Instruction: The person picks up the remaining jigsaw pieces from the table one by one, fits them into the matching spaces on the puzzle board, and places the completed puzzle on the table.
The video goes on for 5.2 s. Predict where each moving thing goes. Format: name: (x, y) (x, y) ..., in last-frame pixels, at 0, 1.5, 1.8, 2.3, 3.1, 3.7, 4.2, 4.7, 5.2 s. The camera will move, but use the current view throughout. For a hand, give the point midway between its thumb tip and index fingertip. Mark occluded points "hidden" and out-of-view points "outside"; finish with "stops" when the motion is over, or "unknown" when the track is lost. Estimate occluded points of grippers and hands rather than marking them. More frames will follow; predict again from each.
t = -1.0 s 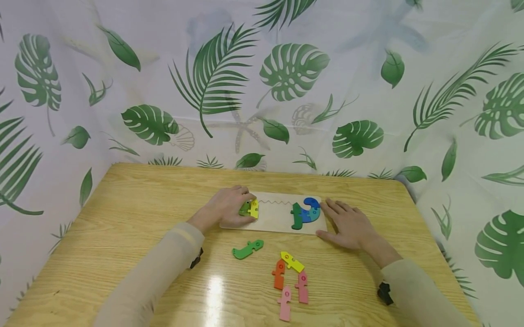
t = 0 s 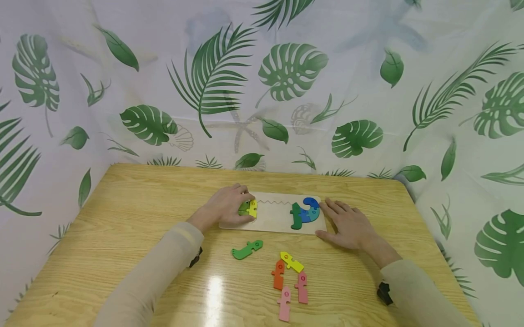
left hand: (264, 204) (263, 205) (263, 205) (263, 205) (264, 216) (261, 230) (259, 240) (258, 244) (257, 245)

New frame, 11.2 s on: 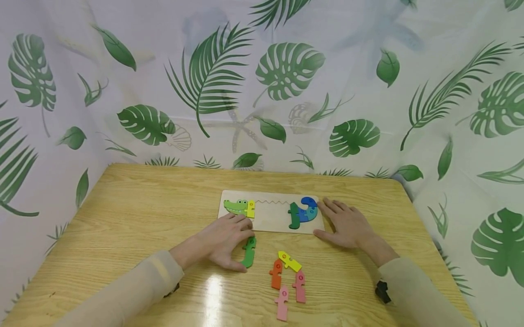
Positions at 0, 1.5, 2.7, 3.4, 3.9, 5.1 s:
green leg-shaped puzzle piece: (250, 252) (252, 233) (258, 216) stops
left hand: (261, 244) (262, 225) (267, 211) stops

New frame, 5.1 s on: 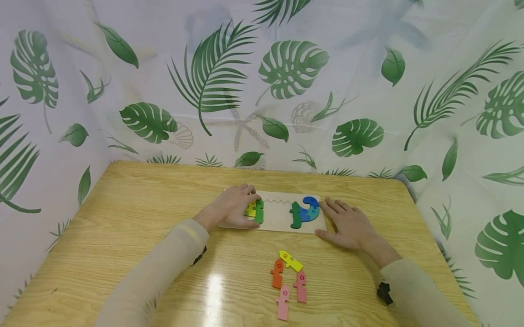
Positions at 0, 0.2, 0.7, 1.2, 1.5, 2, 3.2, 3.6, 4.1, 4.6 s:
left hand: (269, 208) (269, 208) (269, 208) (269, 208) (269, 208) (269, 208) (281, 223) (285, 231) (289, 243) (290, 249)

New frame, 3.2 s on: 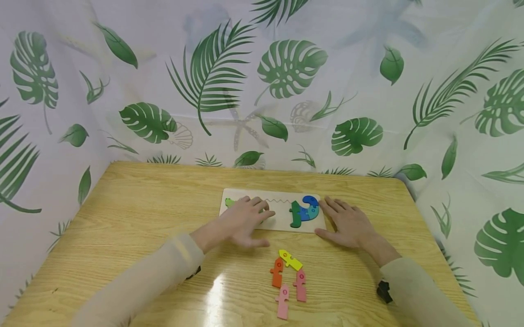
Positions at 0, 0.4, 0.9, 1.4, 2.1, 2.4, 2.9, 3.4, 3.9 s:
long pointed yellow puzzle piece: (291, 261) (291, 261) (291, 261) (291, 261) (292, 261) (291, 260) (291, 256) (289, 252) (287, 248)
left hand: (280, 222) (285, 230) (288, 242) (289, 249) (292, 248) (293, 248) (291, 244) (291, 240) (290, 236)

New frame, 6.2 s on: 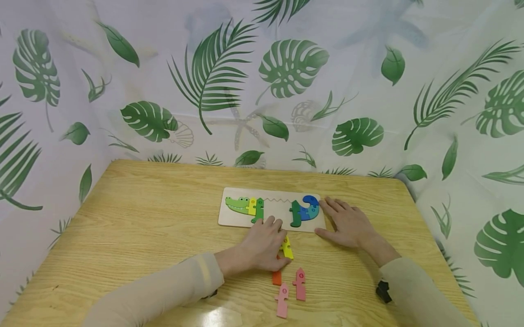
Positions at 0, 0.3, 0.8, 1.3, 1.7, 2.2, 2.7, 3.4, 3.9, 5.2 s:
long pointed yellow puzzle piece: (287, 248) (287, 247) (283, 243) (279, 240) (275, 233) (270, 223) (270, 219) (270, 214) (271, 210) (267, 207)
left hand: (292, 242) (291, 241) (289, 239) (284, 235) (281, 230) (277, 219) (278, 215) (278, 211) (278, 207) (276, 204)

